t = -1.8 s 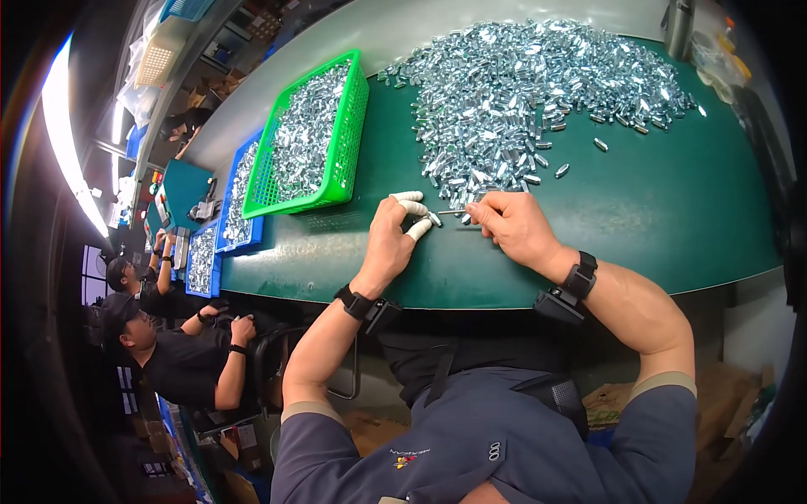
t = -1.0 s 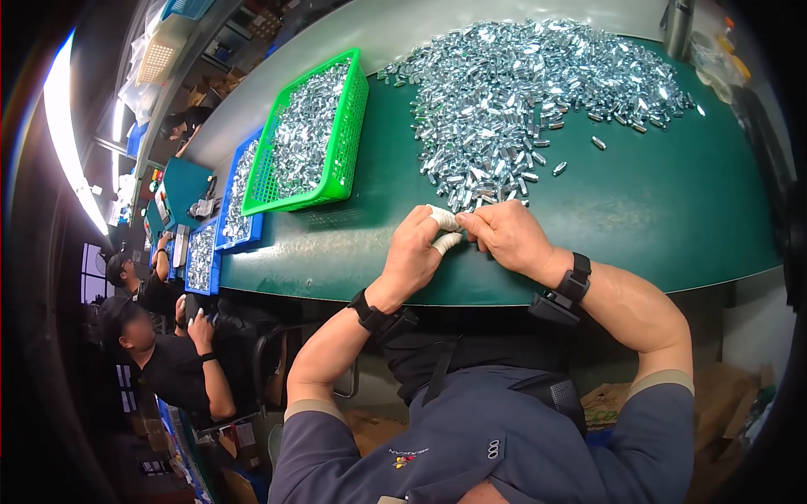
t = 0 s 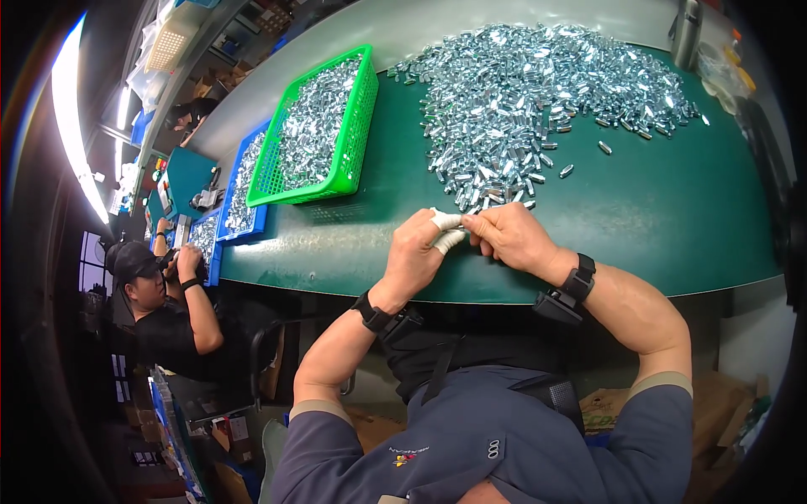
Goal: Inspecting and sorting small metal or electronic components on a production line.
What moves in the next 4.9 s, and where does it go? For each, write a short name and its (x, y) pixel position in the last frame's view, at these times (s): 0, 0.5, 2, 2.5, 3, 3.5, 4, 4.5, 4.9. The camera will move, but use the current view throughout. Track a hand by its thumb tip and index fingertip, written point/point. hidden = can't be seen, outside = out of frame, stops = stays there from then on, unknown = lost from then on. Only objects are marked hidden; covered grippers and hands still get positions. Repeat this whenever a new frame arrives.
thin metal gauge pin: (462, 227) (460, 199) (458, 207) (566, 196) (483, 191) (501, 243) (434, 225) (419, 221) (412, 214)
small silver metal part: hidden hidden hidden hidden hidden hidden hidden (399, 212) (392, 227)
left hand: (456, 232)/(455, 217) (351, 171)/(341, 160) (340, 159)/(335, 146) (431, 190)/(431, 164) (420, 194)/(426, 171) (406, 188)/(409, 176) (409, 184)/(411, 175) (396, 204)/(394, 191) (391, 232)/(385, 224)
right hand: (465, 218)/(477, 242) (478, 193)/(482, 222) (473, 197)/(479, 223) (569, 169)/(572, 182) (488, 178)/(491, 191) (502, 209)/(506, 225) (440, 213)/(438, 223) (425, 212)/(421, 215) (422, 202)/(423, 210)

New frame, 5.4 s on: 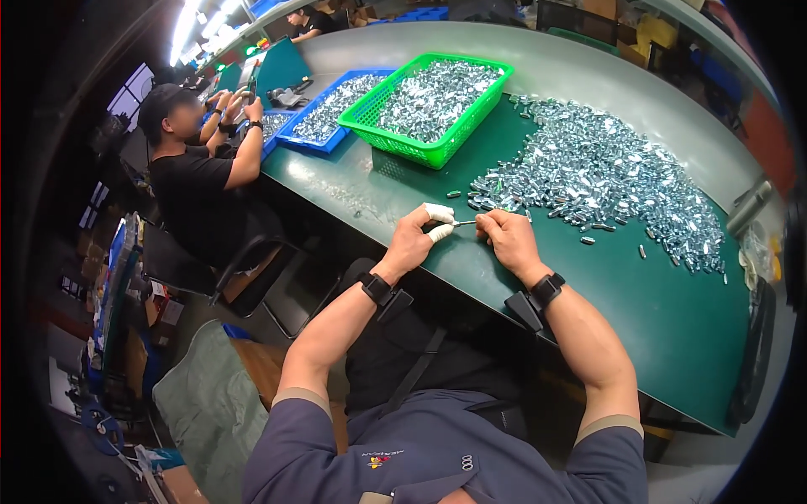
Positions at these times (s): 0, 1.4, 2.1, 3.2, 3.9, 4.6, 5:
thin metal gauge pin: (467, 223) (470, 241) (476, 218) (469, 230) (477, 207) (486, 218) (492, 218)
small silver metal part: (450, 224) (459, 244) (454, 219) (463, 227) hidden hidden hidden
small silver metal part: (454, 194) (454, 194) (454, 194) (454, 194) (460, 199) (466, 205) (474, 212)
left hand: (451, 229)/(450, 220) (451, 252)/(451, 239) (446, 226)/(454, 216) (459, 228)/(461, 219) (456, 195)/(461, 179) (470, 205)/(472, 200) (477, 215)/(478, 210)
right hand: (478, 217)/(479, 231) (473, 243)/(482, 250) (495, 213)/(496, 227) (474, 227)/(481, 243) (493, 213)/(491, 228) (500, 217)/(500, 229) (504, 215)/(503, 230)

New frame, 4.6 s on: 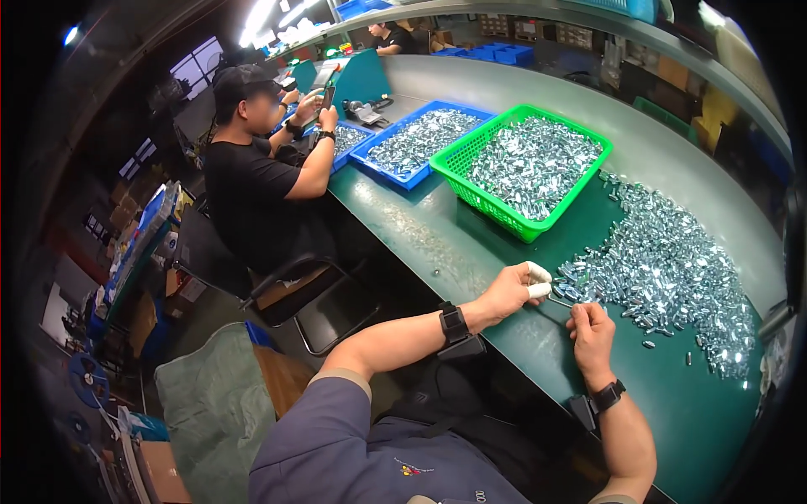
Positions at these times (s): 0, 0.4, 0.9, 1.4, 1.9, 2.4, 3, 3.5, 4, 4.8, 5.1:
thin metal gauge pin: (561, 302) (567, 304) (568, 311) (586, 285) (574, 290) (555, 301) (561, 309) (575, 292) (562, 301) (564, 310) (567, 313)
small silver metal part: (549, 289) (554, 298) (555, 309) hidden hidden hidden hidden hidden hidden hidden hidden
small silver metal part: hidden hidden hidden hidden (548, 289) (536, 291) (552, 305) (560, 283) hidden hidden hidden
left hand: (549, 287)/(550, 280) (553, 299)/(555, 293) (555, 306)/(557, 301) (545, 256)/(551, 239) (539, 299)/(545, 291) (536, 285)/(538, 278) (549, 308)/(550, 298) (540, 285)/(560, 279) (542, 303)/(540, 294) (551, 306)/(548, 298) (560, 317)/(556, 306)
right hand: (575, 306)/(571, 316) (579, 304)/(574, 317) (576, 310)/(571, 323) (602, 295)/(591, 302) (591, 297)/(581, 307) (571, 303)/(566, 313) (569, 305)/(559, 325) (592, 294)/(576, 310) (576, 303)/(569, 318) stops

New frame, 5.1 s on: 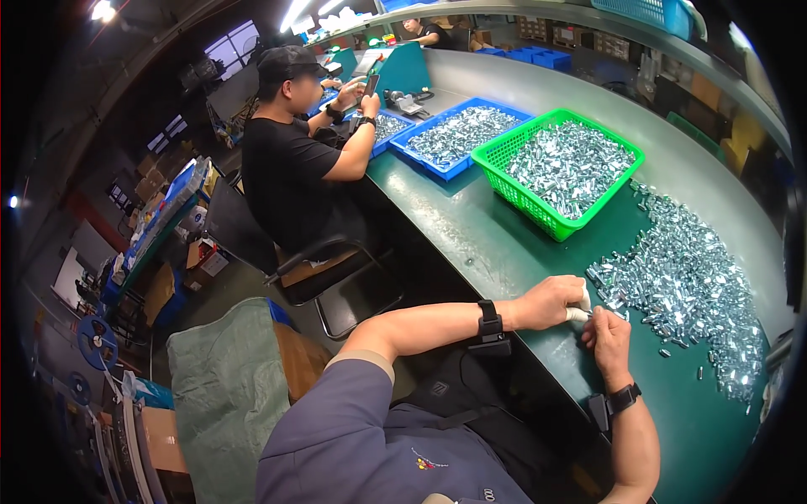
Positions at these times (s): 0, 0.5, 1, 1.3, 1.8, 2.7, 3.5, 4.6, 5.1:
thin metal gauge pin: (590, 315) (591, 306) (591, 297) (592, 296) (588, 307) hidden (611, 324) (595, 326) (595, 320)
left hand: (584, 317)/(581, 306) (575, 188)/(575, 174) (564, 296)/(575, 285) (562, 286)/(568, 278) (575, 299)/(576, 292) (587, 288)/(594, 274) (588, 315)/(592, 308) (566, 249)/(572, 241) (593, 288)/(604, 282)
right hand: (600, 306)/(589, 326) (627, 296)/(610, 308) (609, 300)/(594, 315) (608, 300)/(596, 314) (601, 305)/(590, 319) (640, 297)/(624, 307) (624, 329)/(612, 340) (613, 329)/(598, 343) (614, 325)/(598, 337)

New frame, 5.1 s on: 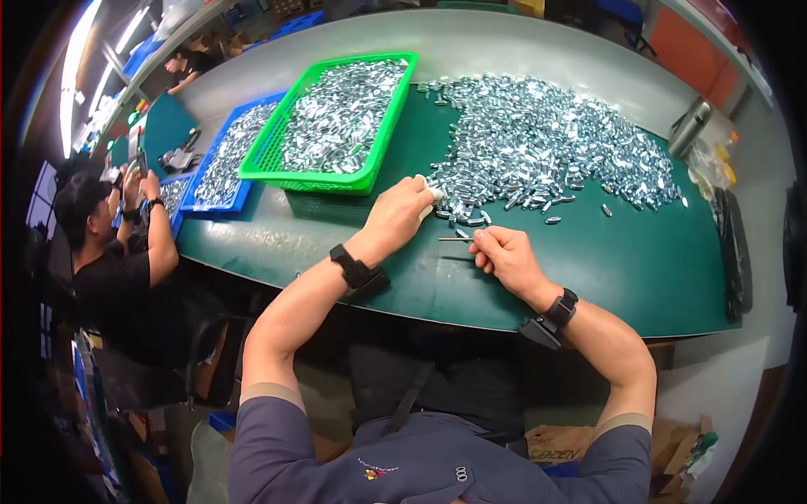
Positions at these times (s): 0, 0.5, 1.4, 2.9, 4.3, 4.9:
thin metal gauge pin: (456, 239) (458, 241) (466, 224) (461, 247) (457, 232) (464, 237)
small silver metal part: (440, 202) (438, 233) hidden hidden hidden hidden
small silver metal part: hidden hidden (464, 235) (452, 247) hidden hidden
small silver metal part: hidden hidden hidden hidden (431, 229) (456, 236)
left hand: (434, 210)/(441, 198) (430, 233)/(430, 222) (376, 175)/(371, 151) (443, 254)/(447, 243) (430, 235)/(430, 224) (453, 249)/(456, 238)

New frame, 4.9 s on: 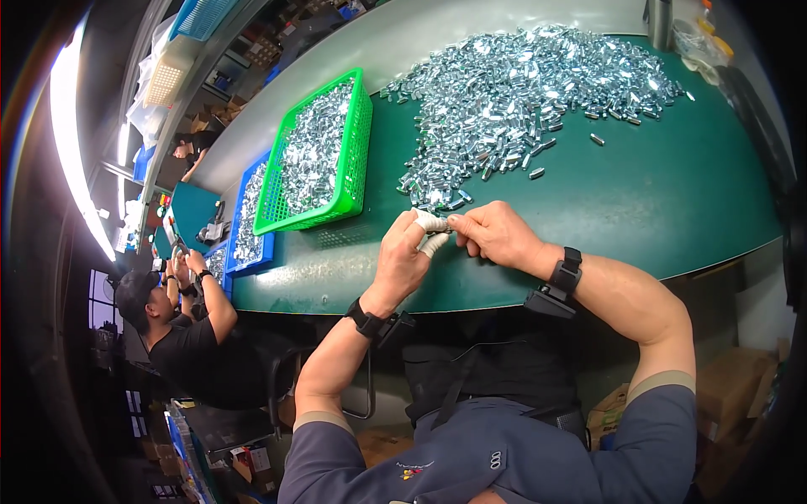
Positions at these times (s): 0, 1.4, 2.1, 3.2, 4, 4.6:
thin metal gauge pin: (448, 224) (444, 233) (452, 237) hidden (448, 209) (453, 200)
left hand: (442, 238)/(440, 228) (433, 243)/(428, 229) (448, 251)/(448, 237) (458, 250)/(450, 240) (417, 192)/(408, 189) (424, 216)/(422, 206)
right hand: (451, 219)/(463, 246) (452, 224)/(464, 237) (455, 230)/(467, 235) (455, 235)/(472, 246) (464, 201)/(466, 210) (470, 188)/(469, 202)

